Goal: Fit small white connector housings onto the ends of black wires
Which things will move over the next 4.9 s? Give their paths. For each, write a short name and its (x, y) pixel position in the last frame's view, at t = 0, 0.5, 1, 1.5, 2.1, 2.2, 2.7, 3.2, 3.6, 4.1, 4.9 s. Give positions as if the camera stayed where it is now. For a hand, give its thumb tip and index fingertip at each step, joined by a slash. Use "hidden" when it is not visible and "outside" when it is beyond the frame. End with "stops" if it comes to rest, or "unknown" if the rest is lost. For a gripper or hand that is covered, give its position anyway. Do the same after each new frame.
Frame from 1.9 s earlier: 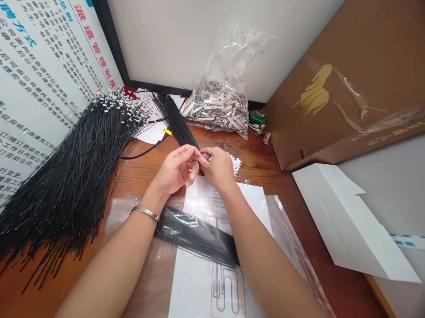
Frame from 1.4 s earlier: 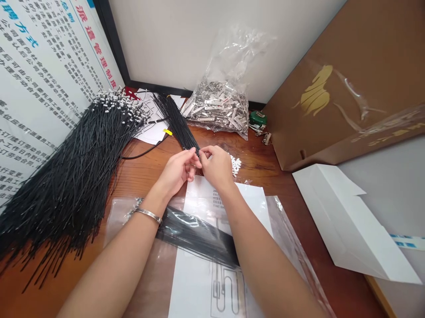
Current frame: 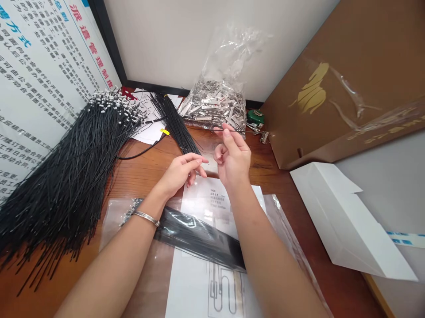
thin black wire: (216, 129) (223, 143) (185, 181) (177, 216) (169, 232) (167, 232) (165, 232) (163, 233) (160, 231) (161, 231) (175, 232)
small white connector housing: hidden hidden hidden hidden hidden hidden hidden hidden hidden (216, 154) (202, 144)
left hand: (204, 159)/(207, 162) (203, 150)/(207, 159) (205, 151)/(204, 167) (203, 155)/(204, 167) (201, 155)/(203, 162) (200, 154)/(202, 160) (197, 150)/(197, 154) (193, 149)/(193, 153) (190, 147)/(190, 152) (193, 148)/(191, 150) (195, 150)/(196, 150)
right hand: (225, 129)/(218, 123) (247, 129)/(232, 121) (201, 148)/(197, 141) (197, 145)/(196, 147) (202, 142)/(201, 143) (199, 144)/(198, 146) (196, 149)/(194, 150) (222, 140)/(217, 142) (222, 158)/(216, 156) (219, 154)/(215, 155) (204, 143)/(203, 140)

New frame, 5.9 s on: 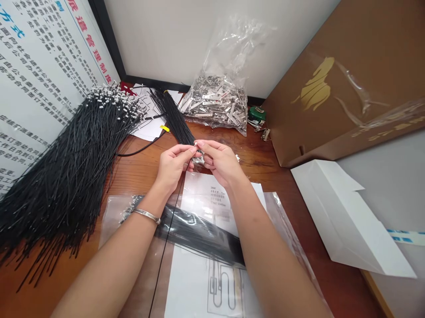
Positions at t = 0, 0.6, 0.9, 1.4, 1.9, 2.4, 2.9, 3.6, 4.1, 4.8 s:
right hand: (197, 142)/(194, 143) (195, 143)/(195, 149) (194, 145)/(194, 148) (195, 146)/(193, 149) (195, 147)/(192, 149) (197, 146)/(194, 148) (196, 145)/(194, 146) (195, 147)/(192, 148) (195, 147)/(192, 149) (195, 150)/(191, 151)

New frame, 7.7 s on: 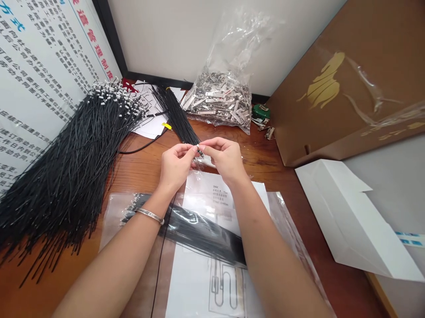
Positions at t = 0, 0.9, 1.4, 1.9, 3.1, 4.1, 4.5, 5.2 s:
thin black wire: (165, 231) (164, 231) (165, 231) (164, 231) (176, 229) (197, 229) stops

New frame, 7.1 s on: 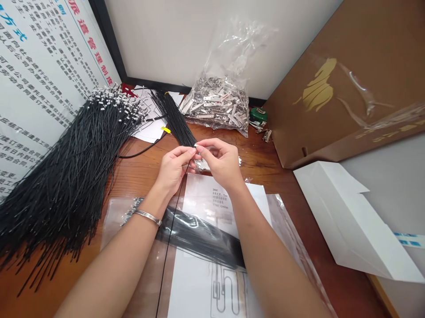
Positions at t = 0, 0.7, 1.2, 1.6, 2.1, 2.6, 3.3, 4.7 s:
thin black wire: (170, 233) (174, 230) (172, 216) (190, 203) (122, 176) hidden hidden hidden
small white connector housing: (195, 146) (204, 142) (215, 137) hidden hidden hidden hidden hidden
thin black wire: hidden hidden hidden hidden hidden hidden (180, 130) (220, 191)
left hand: (197, 150)/(195, 152) (206, 152)/(201, 158) (204, 152)/(204, 155) (210, 162)/(212, 156) (124, 133)/(129, 122) (156, 131)/(166, 136) (193, 149)/(193, 160) (197, 146)/(197, 161)
right hand: (197, 148)/(196, 148) (198, 144)/(200, 149) (211, 135)/(210, 142) (218, 130)/(214, 138) (222, 134)/(219, 141) (197, 158)/(194, 159) (199, 152)/(199, 156) (198, 160)/(200, 152)

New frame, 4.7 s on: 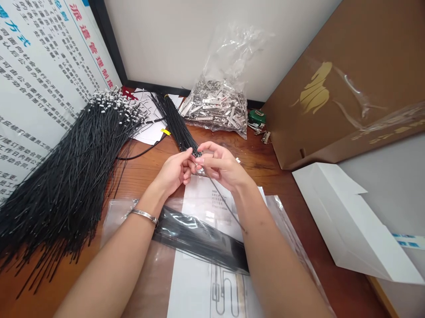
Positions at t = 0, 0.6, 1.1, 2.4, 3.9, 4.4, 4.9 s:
thin black wire: (219, 193) (219, 212) (215, 221) hidden (162, 232) stops
left hand: (196, 148)/(197, 162) (214, 172)/(215, 183) (218, 197)/(218, 206) (208, 162)/(214, 167) (200, 153)/(201, 156) (195, 151)/(193, 152) (196, 153)/(196, 154)
right hand: (197, 161)/(199, 153) (194, 155)/(207, 169) (204, 153)/(200, 156) (210, 141)/(208, 139) (212, 141)/(205, 144) (224, 161)/(221, 162) (220, 154)/(220, 156)

